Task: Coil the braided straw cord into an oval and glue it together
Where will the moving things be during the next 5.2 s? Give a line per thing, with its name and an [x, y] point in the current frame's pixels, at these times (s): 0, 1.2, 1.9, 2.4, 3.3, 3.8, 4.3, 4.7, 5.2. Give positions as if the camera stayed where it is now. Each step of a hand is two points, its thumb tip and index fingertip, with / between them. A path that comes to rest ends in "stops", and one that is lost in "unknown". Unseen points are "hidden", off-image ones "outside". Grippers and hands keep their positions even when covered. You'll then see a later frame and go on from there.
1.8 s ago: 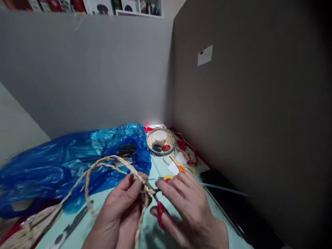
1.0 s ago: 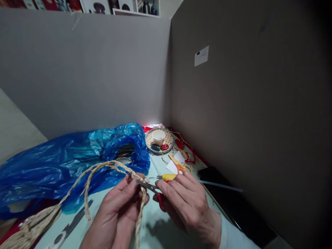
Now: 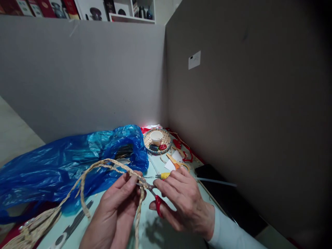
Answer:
braided straw cord: [127, 169] [133, 170] [139, 152] [135, 154] [138, 162] [141, 164] [142, 168] [153, 176] [164, 186]
red-handled scissors: [156, 196] [164, 194] [162, 181] [161, 184] [160, 185] [159, 186] [167, 176] [169, 174] [172, 169]
left hand: [140, 177]/[138, 173] [141, 169]/[140, 164] [151, 179]/[149, 176] [147, 177]/[144, 177] [155, 182]/[152, 184] [159, 183]/[155, 188] [153, 179]/[154, 179] [155, 180]/[159, 178] [169, 192]/[167, 202]
right hand: [155, 202]/[154, 189] [158, 201]/[158, 188] [158, 191]/[158, 183] [164, 186]/[159, 175] [164, 184]/[159, 177] [162, 185]/[158, 176] [162, 179]/[161, 173] [158, 185]/[159, 172] [165, 177]/[165, 162]

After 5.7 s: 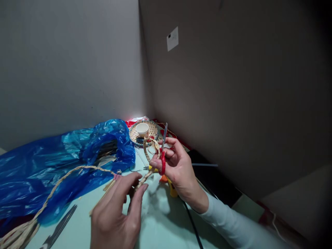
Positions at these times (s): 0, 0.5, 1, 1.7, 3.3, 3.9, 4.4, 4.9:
braided straw cord: [147, 176] [143, 177] [120, 168] [127, 174] [139, 171] [142, 173] [145, 172] [126, 171]
red-handled scissors: [163, 154] [158, 154] [143, 178] [142, 177] [156, 155] [157, 155] [154, 157] [147, 174]
left hand: [146, 184]/[143, 180] [146, 181]/[146, 178] [123, 174]/[119, 167] [128, 178]/[128, 171] unknown
right hand: [146, 163]/[161, 145] [144, 161]/[151, 147] [145, 182]/[141, 171] [145, 180]/[142, 171] [158, 163]/[154, 161] [159, 161]/[154, 156] [158, 162]/[152, 157] [151, 178]/[146, 168]

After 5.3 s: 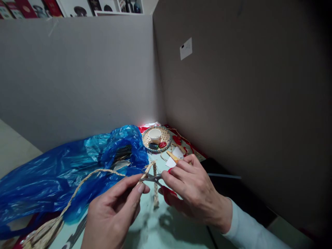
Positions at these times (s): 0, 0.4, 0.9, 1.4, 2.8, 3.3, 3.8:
braided straw cord: [145, 175] [146, 173] [150, 175] [156, 181] [167, 181] [170, 182] [160, 181]
red-handled scissors: [163, 183] [164, 179] [172, 170] [173, 182] [178, 164] stops
right hand: [164, 187]/[162, 178] [168, 180]/[161, 178] [165, 174]/[165, 167] [163, 199]/[172, 191] [167, 168]/[171, 170] [169, 164]/[174, 173] [167, 169]/[172, 172]

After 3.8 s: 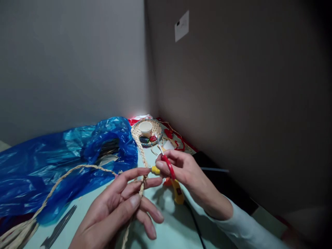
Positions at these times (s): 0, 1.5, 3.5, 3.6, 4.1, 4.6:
braided straw cord: [144, 180] [127, 177] [155, 183] [151, 180] [145, 174] [138, 176]
red-handled scissors: [167, 161] [154, 191] [180, 156] [182, 148] [185, 155] [166, 156]
left hand: [145, 188]/[146, 173] [136, 189]/[132, 175] unknown
right hand: [153, 167]/[159, 169] [156, 193]/[150, 183] [164, 159]/[167, 149] [169, 150]/[172, 142] [168, 166]/[174, 146] [155, 167]/[159, 155]

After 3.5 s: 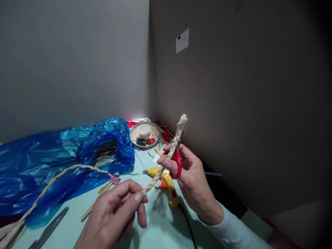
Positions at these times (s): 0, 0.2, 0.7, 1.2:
braided straw cord: [153, 183] [148, 180] [143, 174] [136, 175]
red-handled scissors: [177, 158] [179, 150] [182, 157] [164, 158]
right hand: [162, 160]/[165, 151] [167, 152]/[169, 145] [165, 167]/[171, 148] [153, 167]/[156, 157]

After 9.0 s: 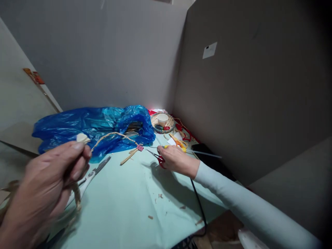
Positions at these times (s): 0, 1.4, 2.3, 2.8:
braided straw cord: hidden [113, 170] [107, 164] [104, 164]
red-handled scissors: [159, 158] [122, 131] stops
right hand: [157, 164]/[159, 157] [145, 148]/[145, 142] [153, 194]/[150, 184] [158, 248]/[163, 245]

